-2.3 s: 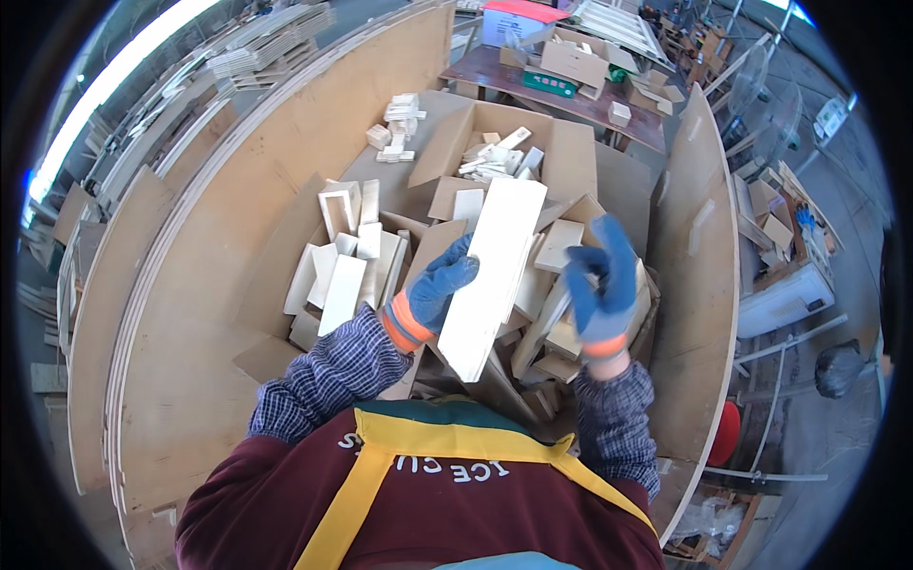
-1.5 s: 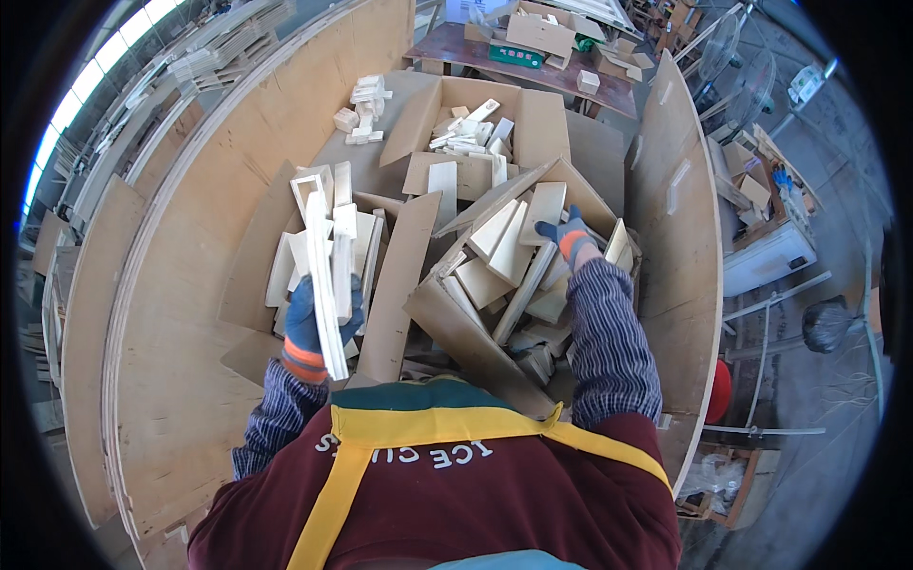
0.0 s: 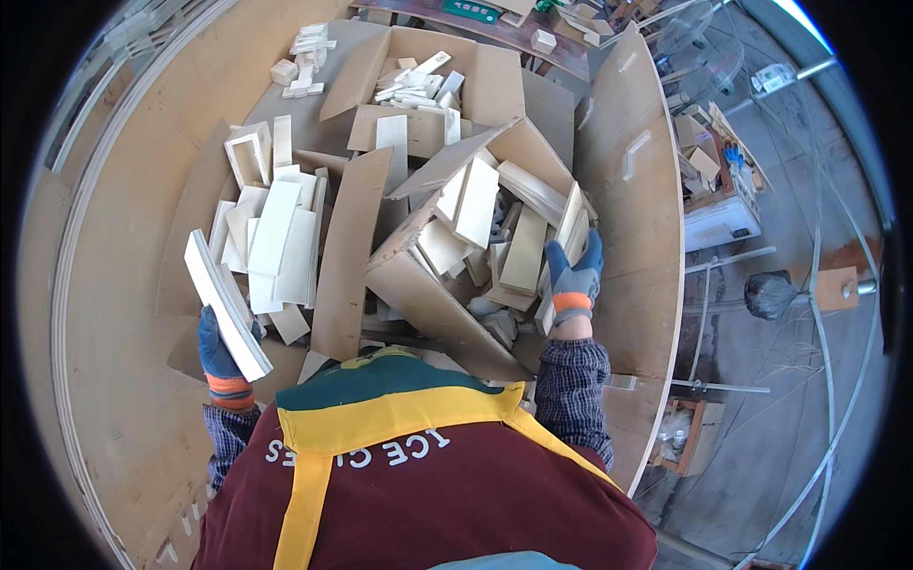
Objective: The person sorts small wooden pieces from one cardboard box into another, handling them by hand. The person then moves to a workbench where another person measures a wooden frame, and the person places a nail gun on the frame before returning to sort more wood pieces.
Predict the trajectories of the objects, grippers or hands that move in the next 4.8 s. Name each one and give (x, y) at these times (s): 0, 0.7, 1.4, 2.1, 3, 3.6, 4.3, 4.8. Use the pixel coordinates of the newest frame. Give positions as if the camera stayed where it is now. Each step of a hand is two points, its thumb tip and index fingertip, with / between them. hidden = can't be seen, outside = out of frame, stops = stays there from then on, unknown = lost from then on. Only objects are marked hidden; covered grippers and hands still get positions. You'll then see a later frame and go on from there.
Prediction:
stack of pale wooden boards: (225, 304) (257, 301) (199, 314) (236, 306) (244, 313) (248, 311) (255, 310) (267, 301)
long pinkish wooden board: (565, 249) (593, 263) (226, 223) stops
flat white wooden slat: (576, 239) (602, 245) (275, 242) stops
wide pale wooden board: (476, 201) (476, 201) (476, 201) (476, 201) (476, 201) (481, 190) (583, 187) (565, 186)
left hand: (205, 310)/(227, 292) (232, 304)/(256, 290) (180, 322)/(196, 300) (214, 309)/(231, 296) (223, 317)/(239, 304) (228, 312)/(245, 300) (235, 310)/(253, 297) (245, 299)/(263, 288)
right hand: (548, 243)/(593, 232) (587, 262)/(619, 231) (523, 250)/(549, 232) (486, 203)/(493, 182) (530, 184)/(530, 165) (491, 220)/(505, 179) (595, 208)/(620, 188) (512, 211)/(513, 196)

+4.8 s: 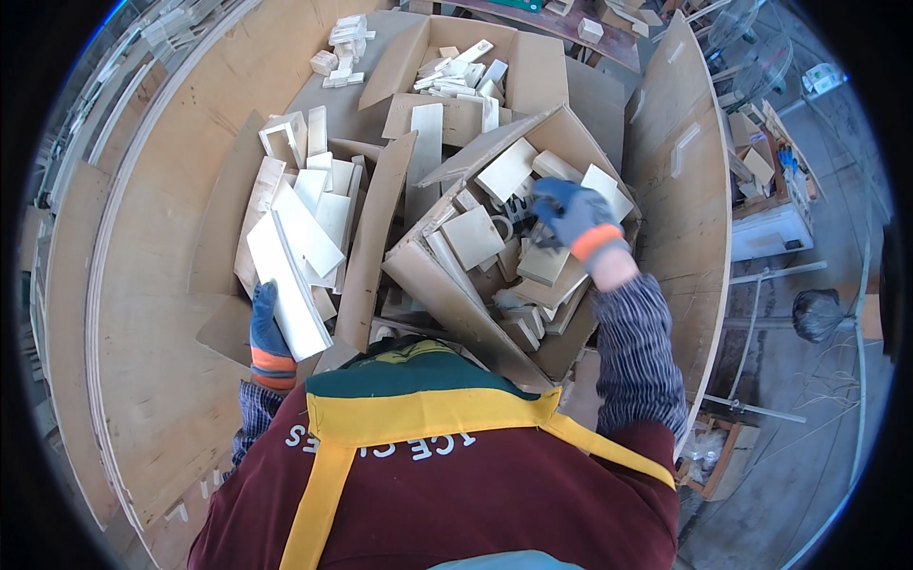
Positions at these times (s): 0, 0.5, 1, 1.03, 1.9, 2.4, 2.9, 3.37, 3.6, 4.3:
stack of pale wooden boards: (290, 285) (277, 307) (273, 314) (272, 313) (295, 286) (278, 304) (289, 293) (312, 210) (365, 241) (381, 274)
bunch of used tape rolls: (499, 228) (499, 228) (499, 228) (499, 228) hidden hidden (558, 160) (335, 350) (353, 373) (370, 340)
gray notched plastic strip: (519, 211) (557, 242) (537, 238) (537, 234) (537, 252) (535, 258) (583, 227) (463, 372) (483, 383) hidden
left hand: (267, 282)/(288, 272) (258, 309)/(279, 298) (257, 317)/(274, 307) (257, 317)/(273, 307) (273, 287)/(291, 280) (259, 305)/(279, 297) (269, 293)/(288, 286) (302, 227)/(305, 204) (352, 281)/(345, 249) (359, 307)/(357, 272)
right hand: (544, 204)/(547, 188) (531, 203)/(532, 198) (508, 193)/(515, 175) (510, 191)/(516, 176) (509, 204)/(515, 193) (504, 218)/(491, 187) (562, 157)/(550, 139) (336, 344)/(289, 321) (343, 371)/(318, 353) (523, 194)/(522, 186)

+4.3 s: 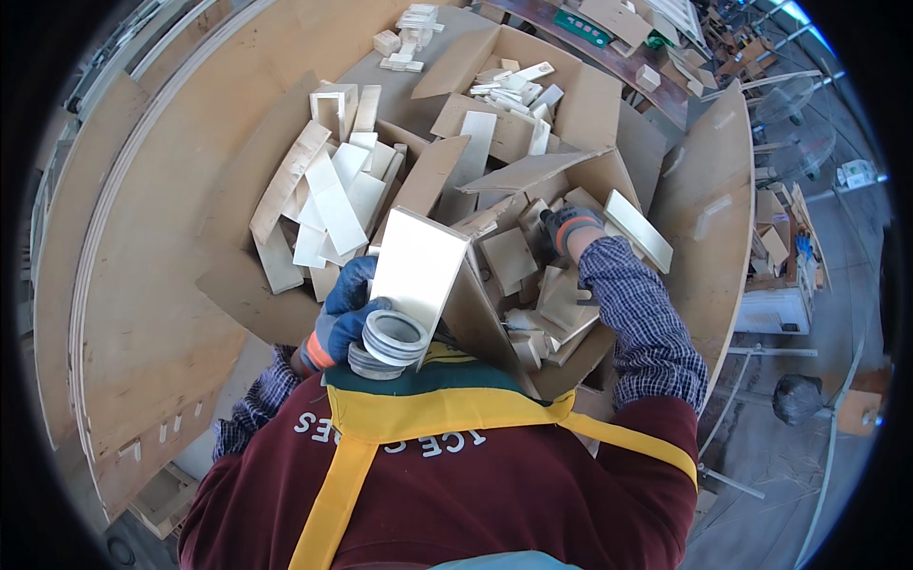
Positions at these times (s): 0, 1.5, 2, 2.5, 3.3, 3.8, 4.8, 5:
stack of pale wooden boards: (414, 278) (416, 518) (376, 552) (355, 560) (359, 568) (366, 564) (422, 439) (450, 417)
bunch of used tape rolls: (389, 342) hidden (376, 530) outside outside hidden hidden hidden
gray notched plastic strip: hidden (319, 568) outside outside outside (313, 522) (433, 490) (471, 461)
gray notched plastic strip: hidden (379, 551) outside outside outside outside hidden hidden
left hand: (384, 305)/(389, 269) (389, 513)/(392, 509) (374, 547)/(365, 543) (363, 566)/(351, 558) outside/(359, 565) (375, 567)/(366, 562) (414, 420)/(443, 440) (437, 402)/(466, 411)
right hand: (555, 228)/(555, 219) (353, 562)/(366, 550) (355, 547)/(387, 550) outside outside (336, 544)/(335, 534) (536, 494)/(545, 468) (521, 451)/(532, 424)

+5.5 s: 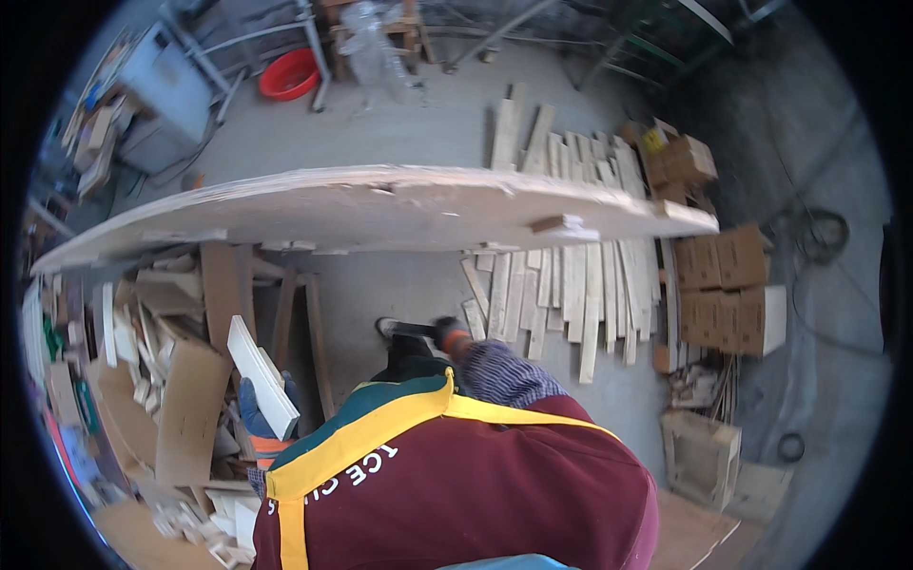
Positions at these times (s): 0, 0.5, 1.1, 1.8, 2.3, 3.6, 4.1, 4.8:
stack of pale wooden boards: (261, 376) (282, 390) (233, 471) (230, 508) (225, 520) stops
wide pale wooden board: (108, 323) (108, 323) (108, 323) (108, 323) (108, 323) (109, 335) (107, 329) (144, 372)
short pale wooden board: (130, 335) (130, 335) (130, 335) (130, 335) (130, 335) (130, 335) (130, 335) (113, 367)
square wooden piece: hidden hidden (159, 433) (178, 421) (132, 409) (142, 385) (142, 385) hidden
left hand: (245, 381)/(255, 365) (264, 400)/(284, 381) (234, 485)/(220, 471) (245, 519)/(229, 524) (235, 530)/(224, 535) stops
right hand: (430, 339)/(432, 335) (613, 276)/(606, 282) (190, 363)/(172, 352) (194, 411)/(170, 410) (148, 408)/(129, 404) (118, 307)/(98, 305) (116, 326)/(114, 306) (142, 368)/(127, 330)

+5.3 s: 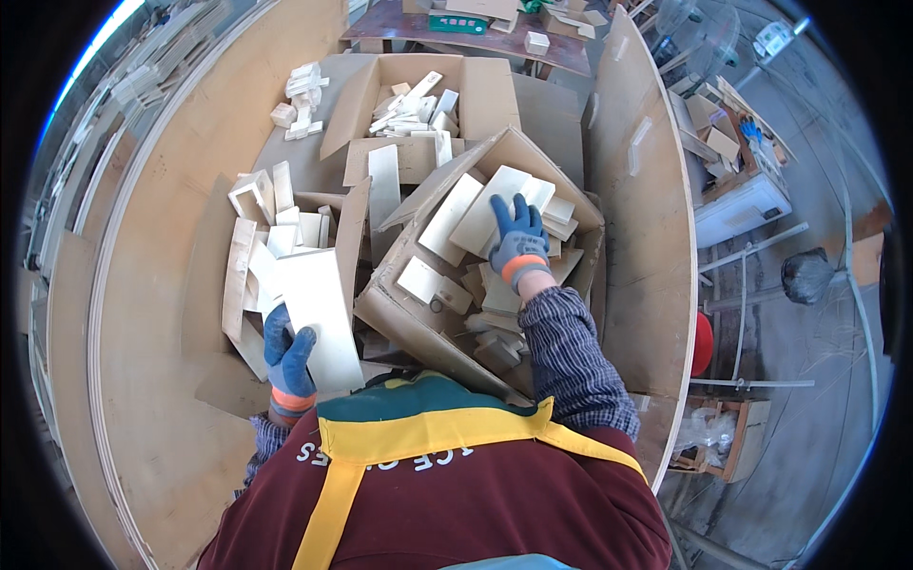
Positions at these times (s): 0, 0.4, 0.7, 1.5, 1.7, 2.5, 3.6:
stack of pale wooden boards: (321, 322) (315, 328) (295, 334) (271, 339) (283, 337) (277, 335) (289, 328)
wide pale wooden board: (491, 211) (492, 199) (550, 148) (247, 250) stops
thick pale wooden plank: (451, 218) (451, 218) (451, 218) (455, 225) (468, 227) (294, 268) (294, 268)
bunch of brownish wooden boards: (504, 292) (504, 292) (504, 292) (504, 292) (504, 292) (504, 292) (513, 274)
left hand: (306, 333)/(298, 304) (301, 339)/(292, 308) (283, 349)/(274, 320) (261, 357)/(248, 330) (268, 353)/(256, 326) (270, 358)/(250, 327) (268, 339)/(257, 308)
right hand: (498, 246)/(500, 203) (496, 222)/(485, 193) (581, 131)/(580, 118) (464, 219)/(480, 172) (481, 212)/(487, 182) (515, 188)/(526, 150) (550, 245)/(574, 221)

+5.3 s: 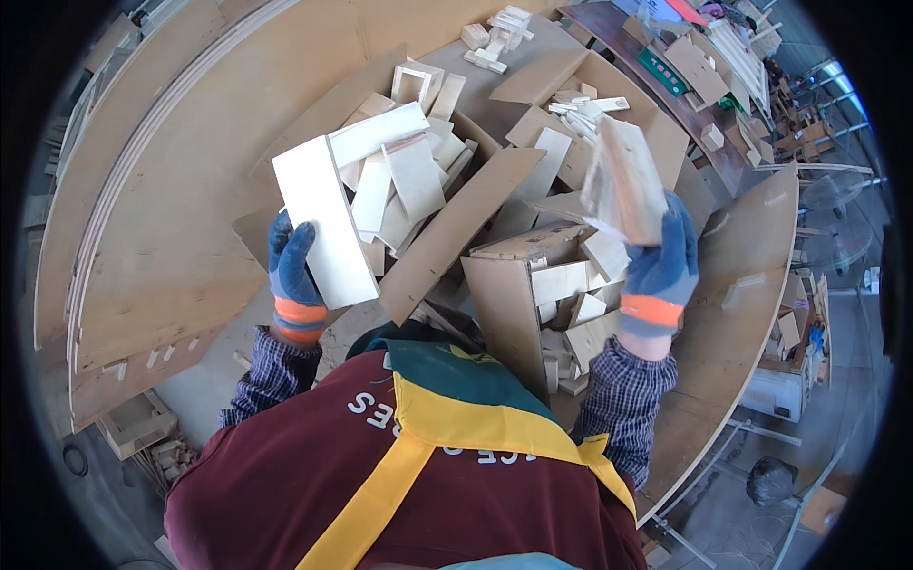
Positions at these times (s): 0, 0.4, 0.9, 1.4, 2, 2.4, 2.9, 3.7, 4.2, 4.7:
stack of pale wooden boards: (325, 222) (334, 221) (404, 203) (374, 217) (364, 222) (368, 221) (374, 220) (381, 220) (384, 228) hidden
bunch of brownish wooden boards: (625, 181) (540, 201) stops
long thin wooden board: (592, 339) (592, 339) (604, 322) (603, 315) (703, 298) (562, 255) stops
small white and blue bottle: hidden (557, 342) (557, 342) (557, 342) (557, 342) (557, 342) (695, 330) hidden hidden hidden
narrow wooden strip: hidden hidden hidden (675, 367) (675, 367) (675, 367) (675, 367) (675, 367) (651, 329) (640, 310)
left hand: (307, 229)/(312, 202) (312, 221)/(318, 199) (386, 193)/(397, 169) (354, 215)/(363, 187) (343, 222)/(352, 193) (346, 218)/(357, 195) (349, 213)/(360, 191) (361, 213)/(374, 189) (367, 225)/(375, 197) unknown
right hand: (673, 217)/(666, 196) (699, 315)/(701, 302) (614, 327)/(635, 311) (605, 326)/(607, 309) (724, 314)/(720, 304) (579, 346)/(591, 312) (679, 350)/(687, 339) (628, 359)/(652, 356) (605, 320)/(634, 296) (571, 323)/(602, 291)

